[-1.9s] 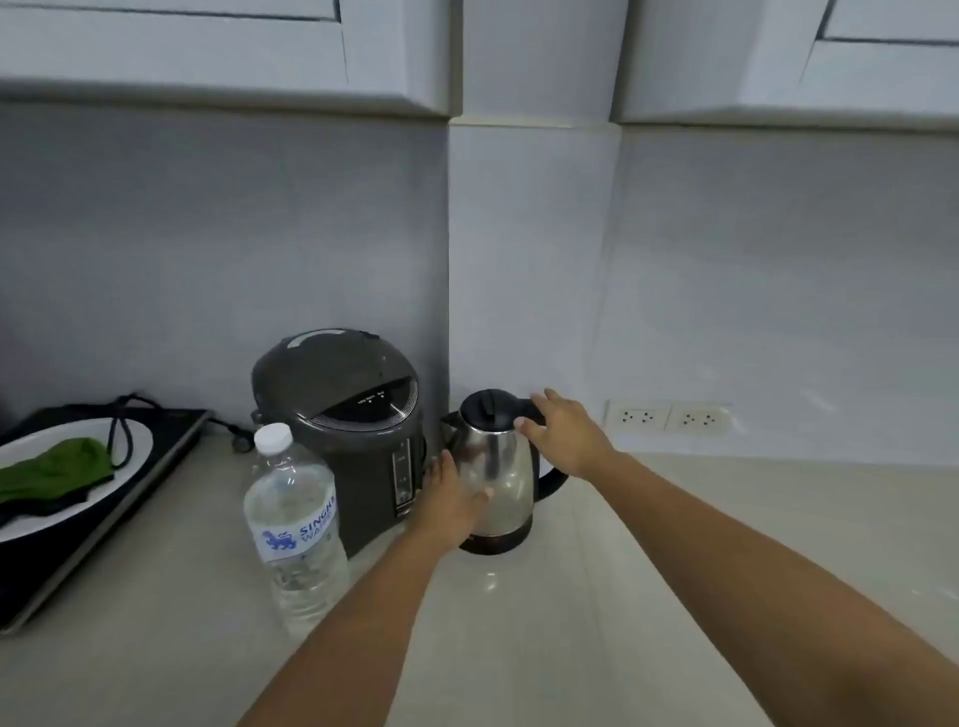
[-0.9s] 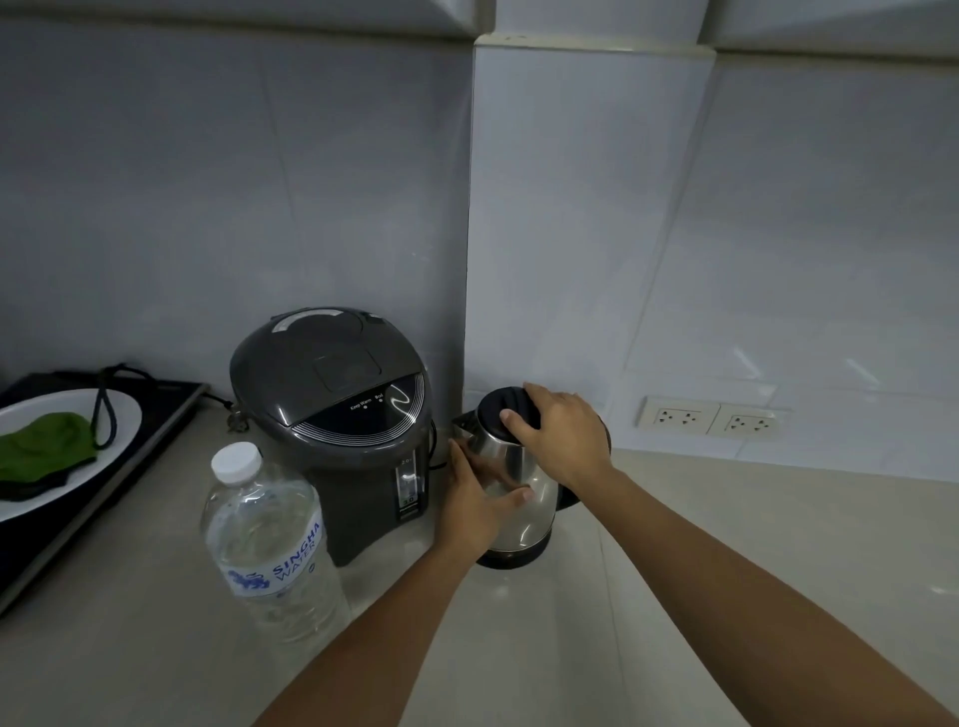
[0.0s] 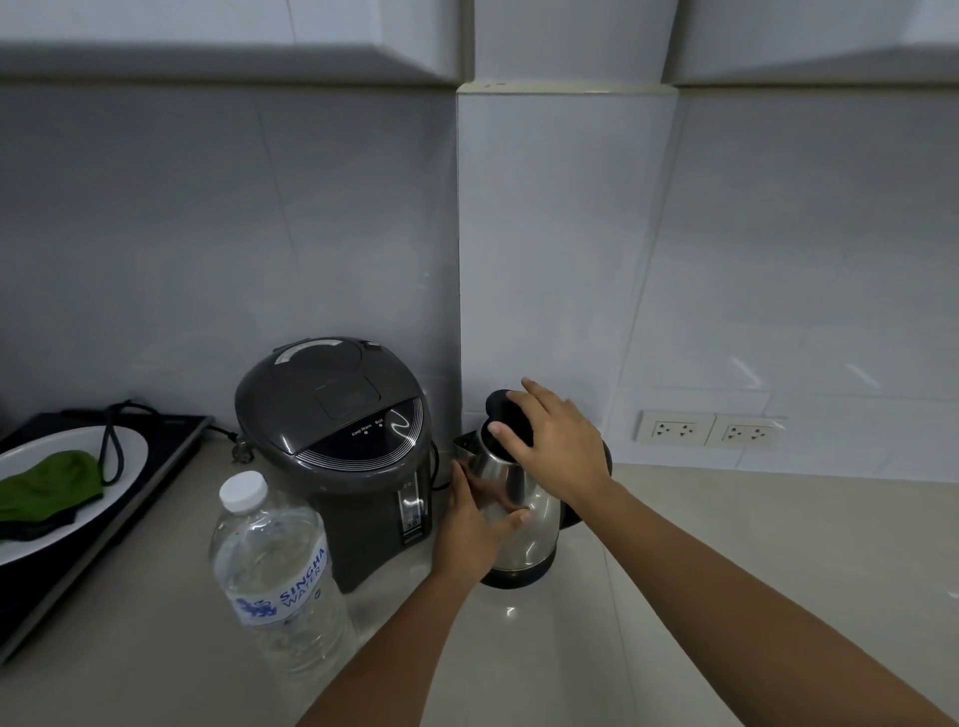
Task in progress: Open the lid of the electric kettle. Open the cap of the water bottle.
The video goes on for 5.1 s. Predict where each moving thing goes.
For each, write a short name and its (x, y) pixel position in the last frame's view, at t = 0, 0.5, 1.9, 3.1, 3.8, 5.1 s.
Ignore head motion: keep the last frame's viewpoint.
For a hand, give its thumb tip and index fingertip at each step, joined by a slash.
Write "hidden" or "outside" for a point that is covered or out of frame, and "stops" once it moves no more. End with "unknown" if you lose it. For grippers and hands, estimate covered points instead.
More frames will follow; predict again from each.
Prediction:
stainless steel electric kettle with black lid: (515, 502) (517, 500) (518, 508) (497, 648) (477, 647) (477, 647)
left hand: (535, 510)/(452, 458) (534, 512)/(451, 459) (537, 531)/(457, 456) (513, 694)/(413, 579) (360, 702)/(305, 641) (295, 636)/(268, 575)
right hand: (496, 422)/(510, 395) (562, 383)/(551, 361) (564, 486)/(620, 429) (543, 649)/(614, 571) (472, 723)/(519, 604) (196, 495)/(248, 475)

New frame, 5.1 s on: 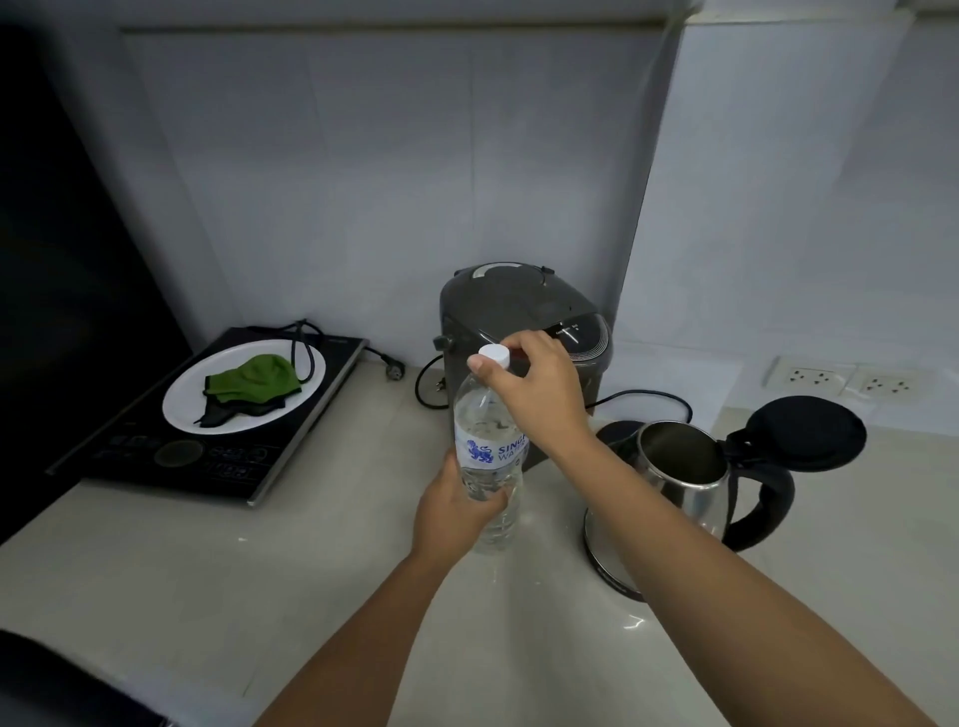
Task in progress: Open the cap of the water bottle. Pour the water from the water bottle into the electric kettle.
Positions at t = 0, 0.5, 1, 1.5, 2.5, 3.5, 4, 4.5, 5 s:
clear plastic Singha water bottle: (490, 453) (491, 452) (492, 452) (492, 452) (492, 453) (493, 441) (499, 448) (648, 501) (781, 583)
white bottle cap: (493, 355) (489, 353) (490, 356) (492, 356) (524, 548) (522, 563) stops
left hand: (513, 487)/(477, 445) (509, 491)/(476, 447) (512, 491)/(478, 448) (508, 496)/(478, 450) (507, 496)/(475, 456) (517, 434)/(462, 369) (521, 428)/(470, 367) (699, 469)/(614, 361) (765, 513)/(708, 443)
right hand: (472, 356)/(496, 351) (474, 360)/(488, 336) (492, 357)/(481, 334) (484, 355)/(483, 337) (532, 565)/(522, 554) (462, 500)/(507, 456) (467, 485)/(515, 452) (586, 535)/(663, 497) (740, 622)/(800, 545)

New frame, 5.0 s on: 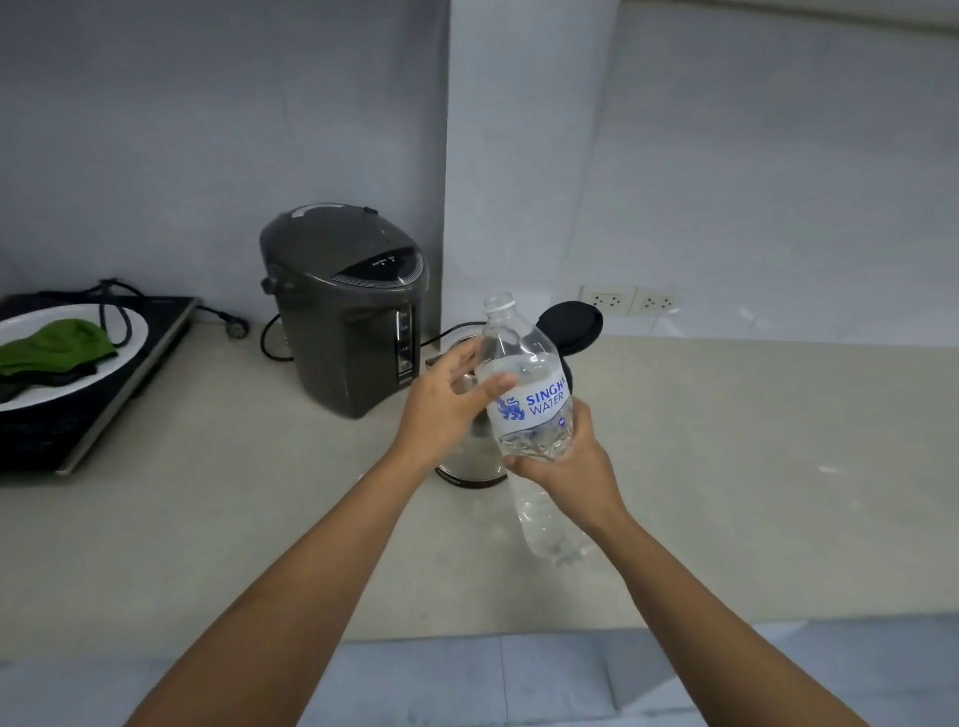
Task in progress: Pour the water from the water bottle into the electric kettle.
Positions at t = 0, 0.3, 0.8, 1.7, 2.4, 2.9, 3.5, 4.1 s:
stainless steel electric kettle with black lid: (475, 439) (475, 439) (479, 415) stops
clear plastic Singha water bottle: (532, 427) (553, 444) (585, 452) (610, 443) (615, 436) (619, 435) stops
left hand: (513, 375)/(485, 336) (468, 391)/(421, 359) (486, 404)/(441, 375) (491, 404)/(434, 373) stops
right hand: (508, 462)/(547, 400) (529, 470)/(564, 415) (568, 473)/(586, 409) (596, 460)/(602, 390) (601, 450)/(602, 380) (603, 450)/(603, 381) (609, 441)/(605, 372) (607, 445)/(604, 374)

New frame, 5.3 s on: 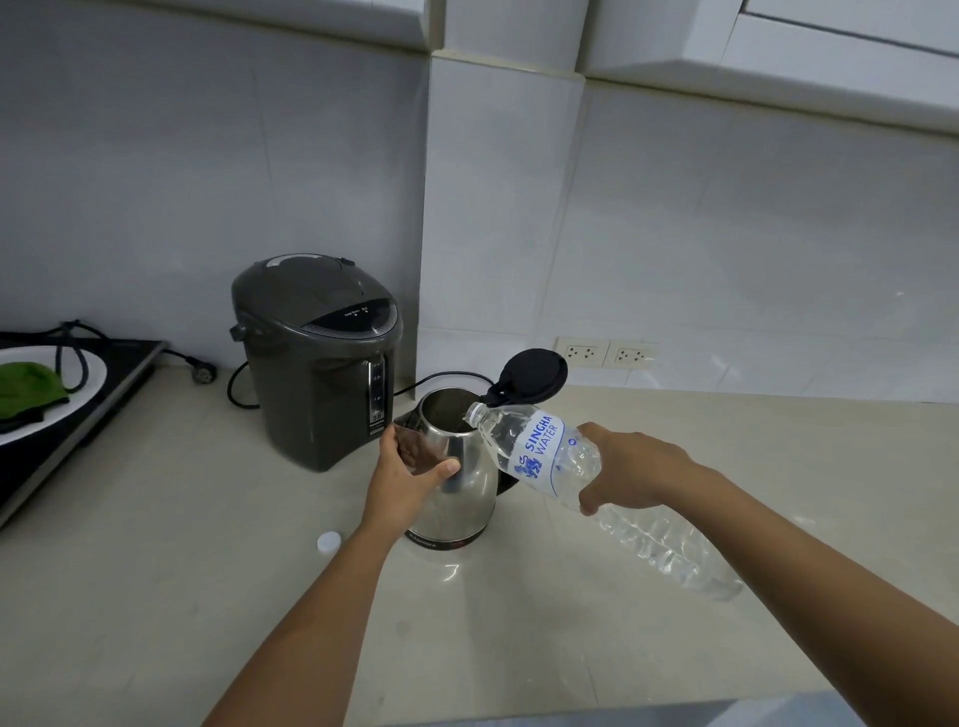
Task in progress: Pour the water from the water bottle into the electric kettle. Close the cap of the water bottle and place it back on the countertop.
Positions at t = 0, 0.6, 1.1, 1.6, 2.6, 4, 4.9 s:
clear plastic Singha water bottle: (593, 486) (560, 527) (445, 516) (313, 451) (285, 431) stops
white bottle cap: (328, 543) (330, 550) (331, 555) (220, 435) (270, 323) (263, 326) (260, 331)
left hand: (458, 463)/(402, 424) (442, 489)/(393, 438) (318, 560)/(332, 540) (222, 451)/(225, 421) (277, 332)/(288, 313) (283, 337)/(273, 325) (273, 338)/(280, 326)
right hand: (580, 506)/(576, 430) (536, 554)/(556, 479) (424, 551)/(457, 477) (278, 486)/(327, 429) (252, 450)/(300, 388) (246, 455)/(297, 390) (248, 460)/(297, 393)

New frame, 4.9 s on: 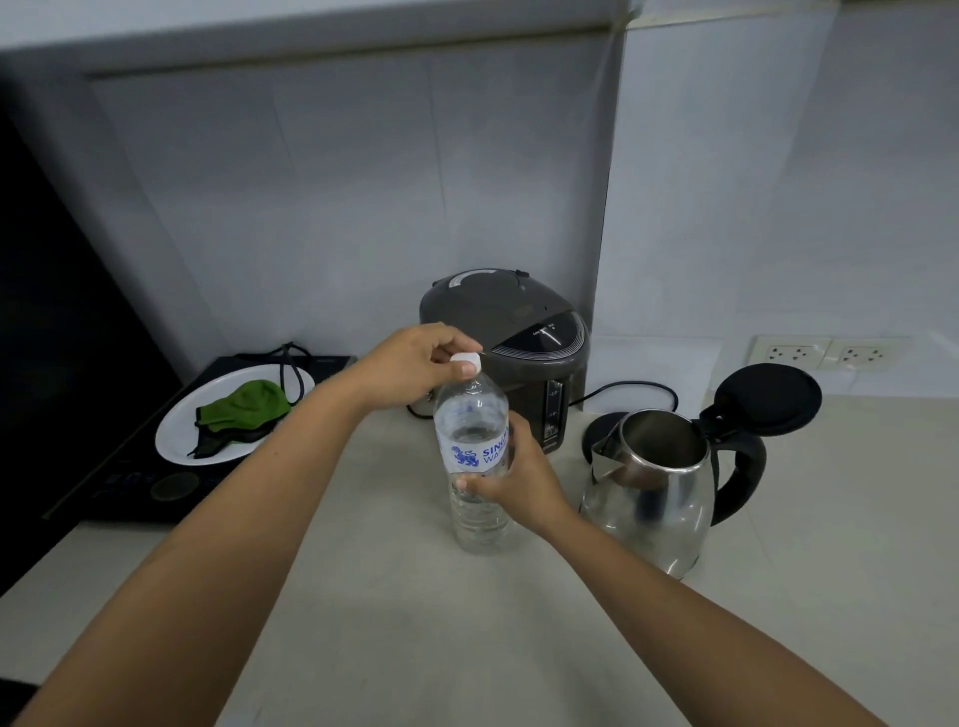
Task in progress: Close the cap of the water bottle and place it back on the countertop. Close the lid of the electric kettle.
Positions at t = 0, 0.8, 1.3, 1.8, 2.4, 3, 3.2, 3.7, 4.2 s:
stainless steel electric kettle with black lid: (652, 493) (652, 493) (672, 507) (677, 506) (678, 506) (675, 507) (672, 508) stops
left hand: (477, 367)/(482, 354) (598, 495)/(549, 434) (704, 516)/(580, 440) (691, 518)/(589, 447) (691, 519)/(588, 450) (701, 520)/(594, 449) (698, 519)/(595, 453) (708, 519)/(605, 450) (697, 526)/(599, 450)
right hand: (453, 486)/(489, 416) (690, 529)/(699, 464) (781, 459)/(801, 410) (792, 423)/(770, 382) (744, 381)/(723, 380) (691, 410)/(673, 387) (675, 434)/(657, 417) (663, 459)/(642, 420) (697, 465)/(743, 410)

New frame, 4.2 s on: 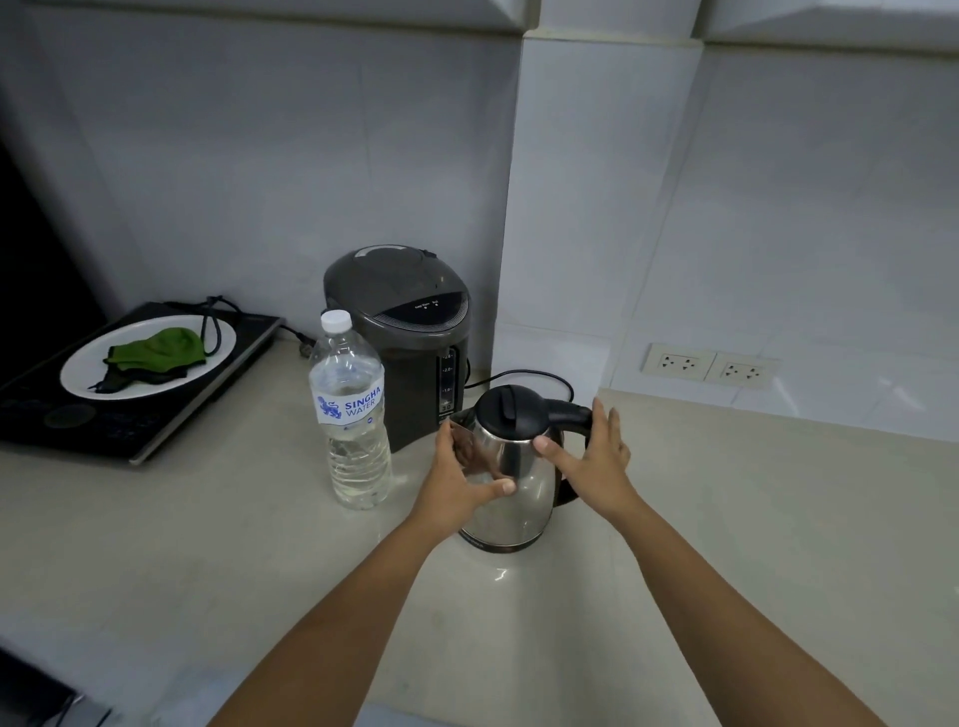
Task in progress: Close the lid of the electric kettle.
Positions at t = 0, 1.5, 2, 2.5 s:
stainless steel electric kettle with black lid: (508, 474) (534, 377) (532, 374) (527, 379)
left hand: (523, 492)/(462, 421) (544, 383)/(496, 355) (540, 382)/(496, 349) (530, 388)/(502, 353)
right hand: (535, 439)/(594, 398) (562, 358)/(600, 327) (597, 335)/(596, 334) (601, 332)/(596, 345)

